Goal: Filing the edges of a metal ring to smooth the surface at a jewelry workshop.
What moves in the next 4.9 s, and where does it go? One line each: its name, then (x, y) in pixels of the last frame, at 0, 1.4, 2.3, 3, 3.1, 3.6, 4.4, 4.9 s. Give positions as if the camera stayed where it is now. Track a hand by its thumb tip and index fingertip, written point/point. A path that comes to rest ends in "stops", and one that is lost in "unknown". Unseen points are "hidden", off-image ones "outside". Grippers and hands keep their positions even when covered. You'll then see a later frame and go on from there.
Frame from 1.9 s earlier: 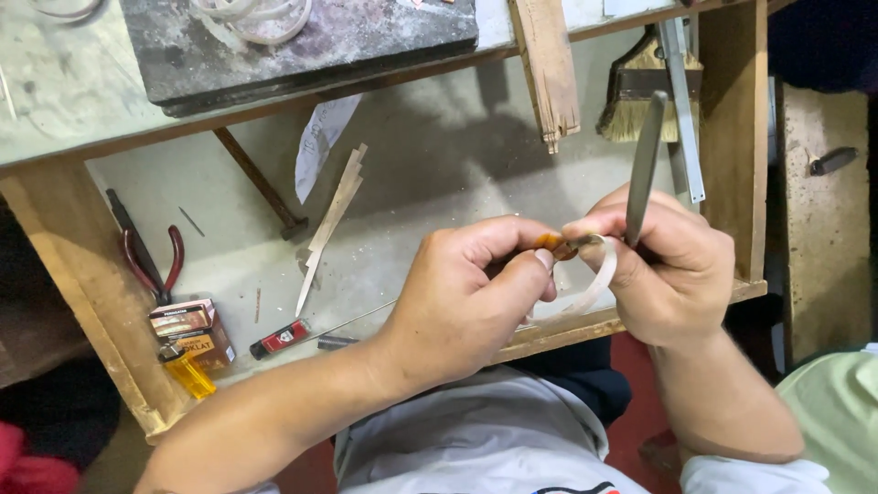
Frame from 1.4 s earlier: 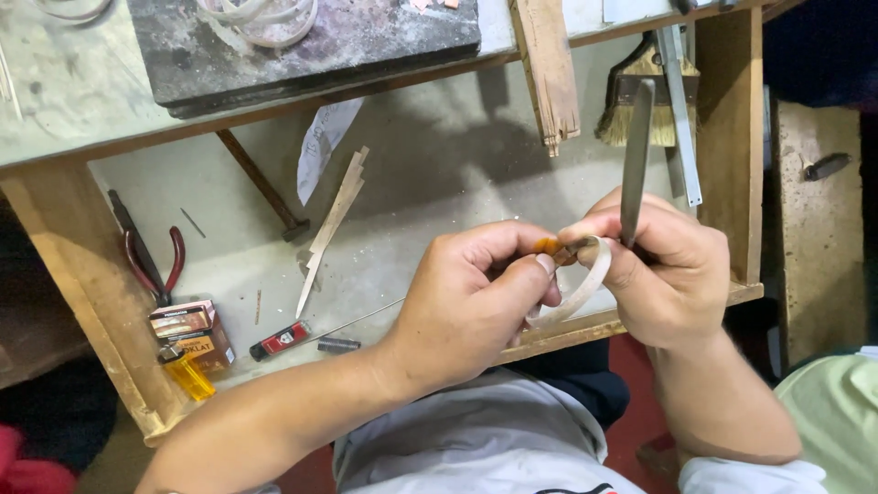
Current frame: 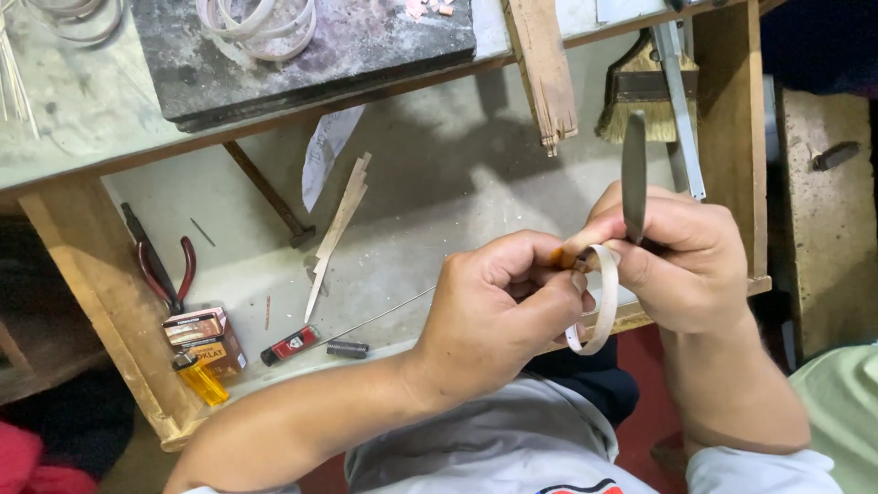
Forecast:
silver band ring: (590, 299) (562, 280) (561, 283) (567, 270) (552, 290) (555, 291) (571, 300) (570, 303)
metal file with red handle: (634, 184) (631, 295) (621, 307) (615, 198) (628, 159) (625, 172) (684, 178) (664, 173)
left hand: (580, 284)/(590, 277) (548, 311)/(556, 307) (550, 314)/(561, 309) (546, 278)/(552, 242) (531, 259)/(545, 240) (537, 278)/(567, 287) (544, 279)/(576, 291) (543, 285)/(571, 308)
right hand: (608, 255)/(576, 241) (601, 299)/(591, 282) (606, 296)/(592, 285) (597, 276)/(595, 237) (626, 248)/(596, 214) (590, 253)/(573, 233) (599, 258)/(584, 240) (598, 264)/(579, 249)

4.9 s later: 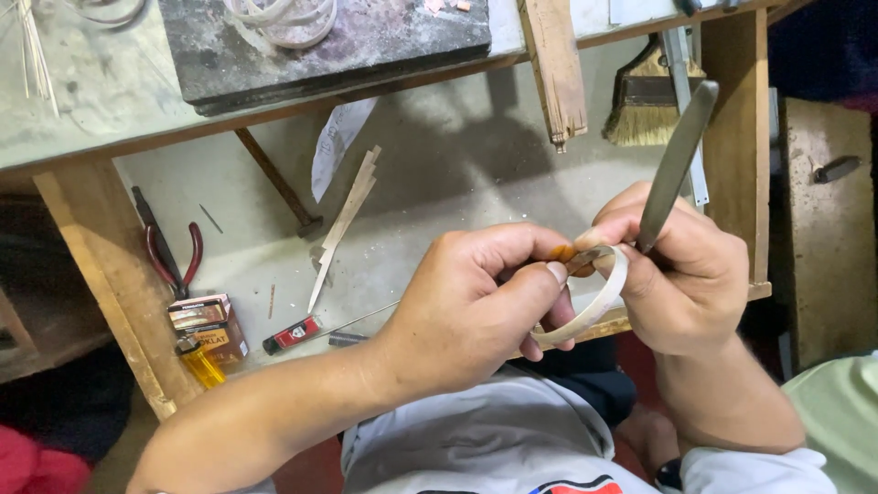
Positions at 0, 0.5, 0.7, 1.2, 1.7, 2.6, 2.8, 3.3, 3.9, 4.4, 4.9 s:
silver band ring: (579, 294) (579, 292) (579, 293) (577, 287) (577, 289) (368, 248) (347, 245) (320, 243) (436, 256) (505, 291) (512, 297)
metal file with red handle: (674, 172) (681, 168) (682, 172) (668, 165) (660, 176) outside outside stops
left hand: (554, 275)/(580, 298) (557, 270)/(589, 284) (557, 270)/(589, 278) (562, 268)/(590, 273) (555, 271)/(579, 292) (384, 217)/(385, 202) (355, 212)/(355, 200) (335, 210)/(312, 200) (401, 232)/(398, 204) (478, 327)/(492, 304) (487, 351)/(505, 316)
right hand: (608, 256)/(588, 243) (601, 249)/(590, 241) (604, 253)/(590, 241) (606, 251)/(584, 238) (604, 252)/(582, 238) outside outside (489, 41)/(472, 5) (445, 286)/(457, 212) (540, 303)/(535, 280) (558, 316)/(556, 293)

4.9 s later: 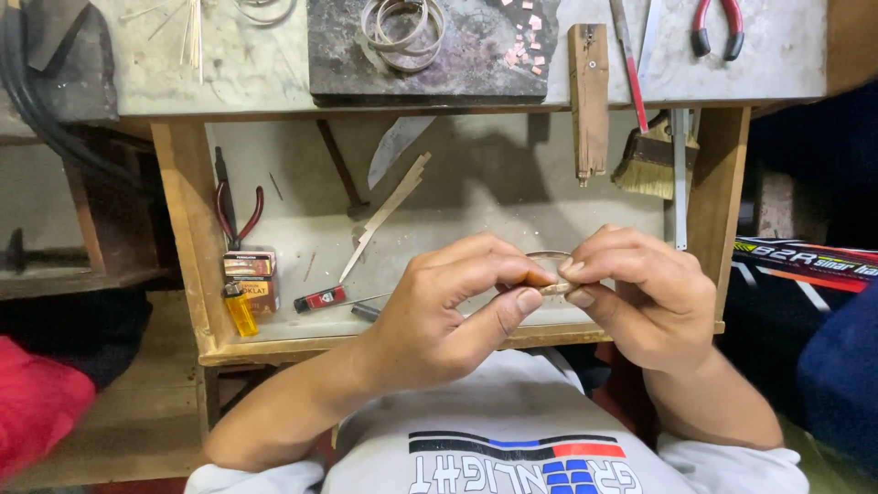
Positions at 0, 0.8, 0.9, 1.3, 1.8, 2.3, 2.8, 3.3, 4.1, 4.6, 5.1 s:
silver band ring: (549, 272) (550, 279) (551, 281) (546, 282) (561, 287) (568, 294) (566, 297) (554, 286) (501, 296) (378, 171) (378, 172)
left hand: (536, 297)/(548, 279) (541, 315)/(546, 311) (542, 317)/(548, 306) (527, 260)/(544, 257) (538, 276)/(566, 282) (542, 281)/(575, 288) (546, 281)/(576, 287) (549, 282)/(572, 285) (495, 279)/(494, 279) (360, 170)/(348, 167) (382, 103)/(374, 90)
right hand: (573, 294)/(574, 278) (573, 302)/(569, 294) (574, 304)/(569, 295) (592, 254)/(573, 225) (582, 258)/(566, 243) (584, 267)/(574, 249) (585, 270)/(574, 249) (580, 276)/(568, 258) (531, 284)/(526, 256) (544, 274)/(536, 259) (656, 130)/(667, 127)

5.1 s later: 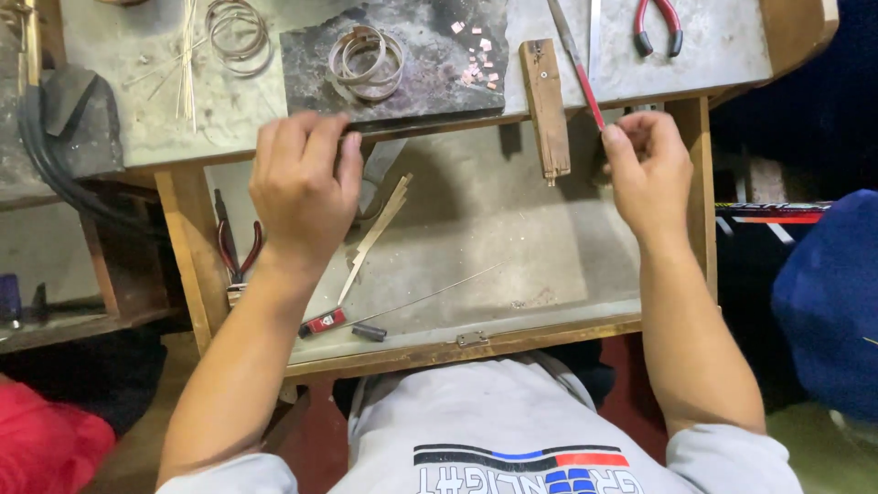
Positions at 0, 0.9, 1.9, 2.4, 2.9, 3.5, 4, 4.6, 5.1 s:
silver band ring: hidden (518, 227) (545, 272) (546, 252) (536, 238) (533, 225) (541, 202) (539, 187) (547, 183)
metal file with red handle: (575, 58) (666, 146) (603, 243) (609, 204) (614, 160) (616, 134) (618, 110) (628, 130) (564, 197)
left hand: (353, 133)/(345, 122) (507, 262)/(511, 257) (546, 263)/(547, 258) (550, 239)/(555, 234) (540, 235)/(537, 234) (547, 227)/(528, 224) (533, 205)/(530, 196) (541, 188)/(541, 182) (550, 187)/(544, 184)
right hand: (612, 130)/(623, 126) (589, 256)/(594, 241) (555, 274)/(552, 271) (562, 244)/(561, 251) (641, 245)/(575, 220) (609, 240)/(593, 223) (632, 204)/(595, 197) (589, 193)/(580, 176) (566, 250)/(566, 217)

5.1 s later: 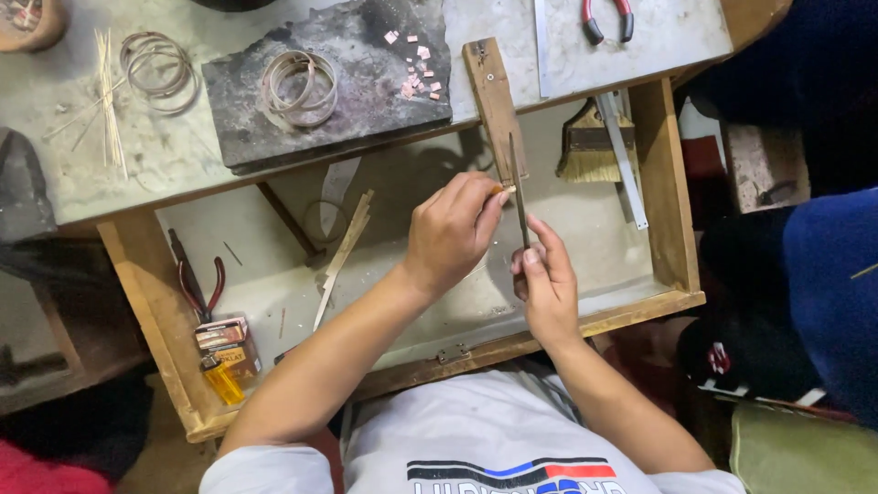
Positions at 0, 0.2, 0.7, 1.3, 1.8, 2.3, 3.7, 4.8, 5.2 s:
silver band ring: (502, 189) (503, 187) (503, 187) (504, 186) (504, 188) (506, 186) (543, 256) (502, 187) (503, 188)
metal file with red handle: (520, 203) (518, 213) (518, 213) (516, 170) (517, 194) (520, 219) (582, 153) (520, 223) (520, 233)
left hand: (505, 193)/(500, 191) (506, 191)/(501, 191) (508, 190)/(501, 192) (507, 191)/(500, 193) (508, 191)/(501, 193) (508, 190)/(501, 191) (519, 243)/(523, 244) (502, 191)/(496, 190) (503, 192)/(499, 193)
right hand: (534, 252)/(531, 218) (529, 266)/(529, 231) (525, 261)/(529, 227) (524, 235)/(528, 200) (526, 249)/(527, 214) (530, 264)/(530, 229) (580, 241)/(566, 224) (528, 271)/(530, 235) (531, 283)/(532, 248)

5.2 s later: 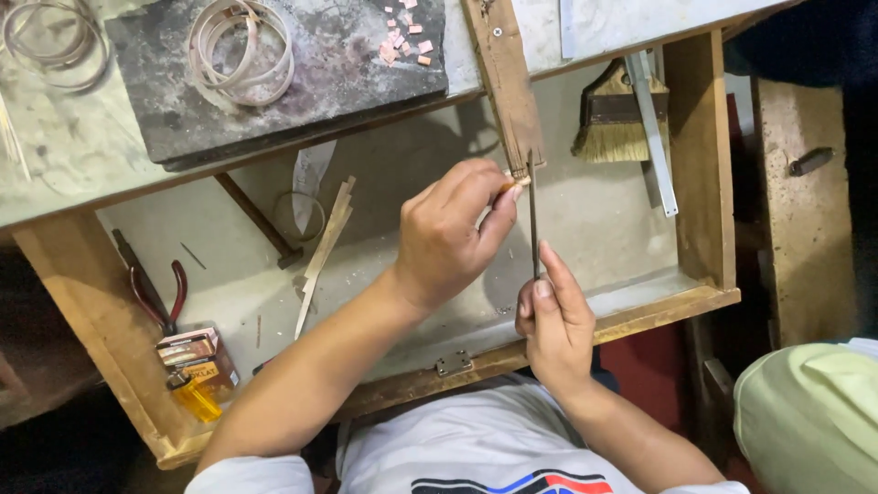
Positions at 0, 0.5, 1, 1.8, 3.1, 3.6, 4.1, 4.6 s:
silver band ring: (517, 180) (517, 176) (518, 174) (516, 174) (518, 178) (519, 179) (528, 181) (505, 250)
metal file with red handle: (534, 226) (539, 218) (539, 206) (539, 186) (541, 203) (540, 191) (574, 245) (636, 216)
left hand: (517, 185)/(512, 186) (516, 183)/(512, 185) (514, 183)/(507, 184) (512, 184)/(506, 183) (513, 183)/(505, 185) (513, 185)/(507, 185) (511, 196)/(508, 192) (516, 245)/(526, 224)
right hand: (546, 286)/(548, 244) (545, 279)/(549, 239) (542, 274)/(552, 234) (545, 261)/(552, 220) (546, 268)/(552, 227) (548, 260)/(552, 219) (575, 305)/(585, 262) (611, 292)/(614, 248)

